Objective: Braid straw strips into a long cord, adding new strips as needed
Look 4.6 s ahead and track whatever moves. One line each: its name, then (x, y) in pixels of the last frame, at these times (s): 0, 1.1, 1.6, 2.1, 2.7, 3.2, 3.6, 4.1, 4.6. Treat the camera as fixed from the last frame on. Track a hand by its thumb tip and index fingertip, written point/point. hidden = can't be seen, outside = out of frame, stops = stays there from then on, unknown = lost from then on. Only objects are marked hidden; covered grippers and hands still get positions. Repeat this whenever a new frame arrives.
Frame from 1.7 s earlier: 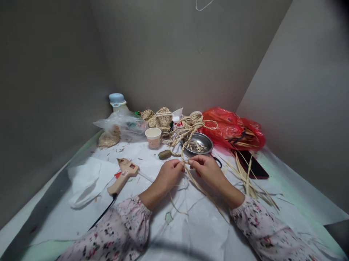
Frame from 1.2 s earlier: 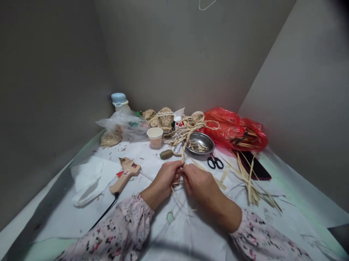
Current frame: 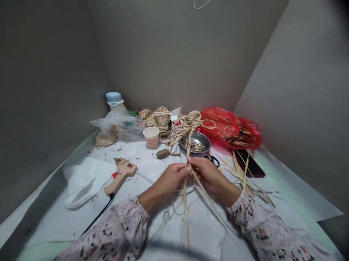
braided straw cord: (189, 144) (188, 145) (188, 145) (187, 145) (188, 144) (184, 144) (183, 145) (180, 144) (185, 145)
left hand: (195, 169)/(194, 177) (182, 163)/(181, 172) (187, 171)/(188, 180) (188, 175)/(187, 180) (181, 162)/(184, 165) (187, 165)/(187, 175) (182, 165)/(182, 173) (182, 161)/(175, 169) (185, 162)/(183, 171)
right hand: (188, 157)/(190, 168) (188, 166)/(189, 169) (188, 162)/(187, 164) (186, 161)/(186, 164) (189, 159)/(190, 163) (186, 165)/(185, 167) (188, 161)/(188, 166) (182, 173)/(177, 171) (188, 160)/(185, 166)

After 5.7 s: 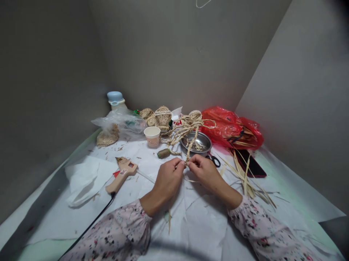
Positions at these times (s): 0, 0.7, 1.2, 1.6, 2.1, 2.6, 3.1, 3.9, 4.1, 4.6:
braided straw cord: (190, 145) (191, 145) (190, 144) (191, 142) (186, 145) (185, 144) (179, 142) (194, 143) (193, 143) (186, 142)
left hand: (184, 163)/(184, 171) (186, 173)/(187, 168) (187, 175)/(186, 176) (188, 165)/(188, 168) (189, 165)/(188, 173) (186, 165)/(186, 174) (183, 161)/(181, 167) (196, 172)/(195, 181) (198, 174)/(198, 183) (190, 166)/(191, 172)
right hand: (189, 163)/(189, 167) (189, 160)/(188, 163) (187, 160)/(187, 163) (190, 157)/(191, 161) (189, 164)/(187, 167) (189, 161)/(189, 167) (185, 170)/(180, 170) (191, 157)/(191, 165) (191, 157)/(194, 167) (208, 172)/(208, 175)

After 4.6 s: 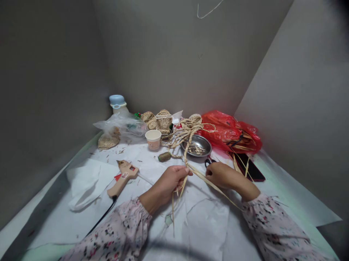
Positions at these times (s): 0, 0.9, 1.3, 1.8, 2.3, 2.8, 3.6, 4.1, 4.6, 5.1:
braided straw cord: (188, 146) (178, 146) (176, 146) (176, 146) (178, 147) (185, 148) stops
straw strip: (214, 185) (180, 177) (180, 179) (179, 181) (180, 201) (179, 203) (172, 203) (171, 207) hidden hidden
left hand: (191, 170)/(192, 176) (183, 162)/(183, 168) (184, 163)/(182, 169) (185, 162)/(183, 169) (185, 163)/(183, 170) (190, 168)/(187, 175) (187, 171)/(188, 176) (186, 171)/(187, 178) (182, 168)/(182, 176) (188, 175)/(189, 180)
right hand: (209, 176)/(209, 178) (189, 175)/(183, 172) (188, 178)/(180, 175) (187, 182)/(178, 179) (193, 172)/(184, 168) (189, 168)/(184, 169) (189, 168)/(186, 171) (190, 171)/(187, 173) (189, 169)/(188, 172) (190, 167)/(187, 169)

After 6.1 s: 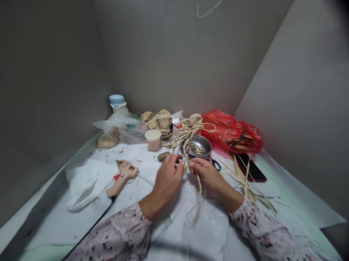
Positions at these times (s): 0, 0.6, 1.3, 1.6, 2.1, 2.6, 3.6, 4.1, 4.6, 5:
braided straw cord: (185, 145) (182, 146) (178, 147) (178, 147) (178, 147) (178, 146) (177, 147) (177, 147) (182, 147) (184, 148)
straw strip: hidden hidden (239, 174) (230, 179) (215, 189) (196, 200) (195, 205) (185, 201) (180, 204) (175, 203)
left hand: (184, 163)/(186, 162) (186, 170)/(185, 180) (182, 164)/(180, 171) (181, 163)/(181, 170) (185, 165)/(185, 171) (187, 165)/(186, 172) (187, 167)/(183, 174) (189, 168)/(188, 173) (190, 171)/(189, 178) (189, 171)/(187, 177)
right hand: (190, 164)/(190, 168) (190, 168)/(186, 171) (183, 180)/(177, 178) (215, 173)/(208, 170) (206, 162)/(204, 162) (191, 164)/(188, 162) (187, 169)/(183, 166) (194, 164)/(187, 160) (191, 169)/(185, 170) (190, 169)/(186, 172)

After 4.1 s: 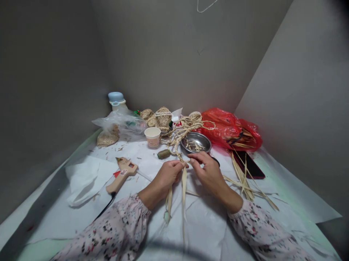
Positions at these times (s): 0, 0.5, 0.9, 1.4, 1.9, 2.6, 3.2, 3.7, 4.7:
braided straw cord: (177, 144) (182, 145) (184, 145) (185, 146) (188, 145) (186, 144) (185, 143) (185, 142) (184, 145)
straw strip: (184, 197) (179, 199) (174, 199) (174, 200) (174, 200) hidden hidden hidden hidden
left hand: (188, 164)/(187, 170) (189, 168)/(189, 175) (189, 168)/(186, 174) (188, 169)/(185, 177) (184, 166)/(184, 174) (189, 174)/(192, 180) (189, 177)/(189, 179) (182, 162)/(186, 161) (187, 167)/(187, 175)
right hand: (193, 161)/(186, 158) (190, 166)/(185, 167) (190, 166)/(186, 169) (189, 169)/(183, 170) (190, 168)/(188, 169) (191, 164)/(189, 165) (188, 164)/(187, 165) (192, 162)/(191, 164) (190, 165)/(187, 170)

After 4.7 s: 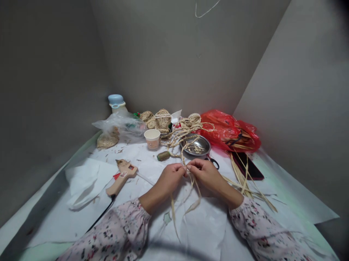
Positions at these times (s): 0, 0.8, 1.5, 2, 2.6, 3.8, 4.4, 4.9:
braided straw cord: (183, 146) (180, 145) (181, 145) (179, 144) (178, 144) (177, 145) (175, 145) (179, 145)
straw strip: hidden (243, 184) (245, 193) (187, 169) (175, 198) (190, 203) (194, 207) (175, 208)
left hand: (187, 168)/(187, 177) (184, 165)/(178, 172) (182, 161)/(180, 168) (182, 162)/(180, 169) (183, 161)/(181, 169) (186, 165)/(184, 174) (184, 167)/(187, 171) (185, 168)/(183, 175)
right hand: (189, 167)/(186, 172) (184, 178)/(179, 175) (230, 178)/(227, 177) (197, 179)/(191, 177) (191, 204)/(180, 193) (187, 166)/(187, 163) (190, 171)/(187, 154) (192, 165)/(187, 156)

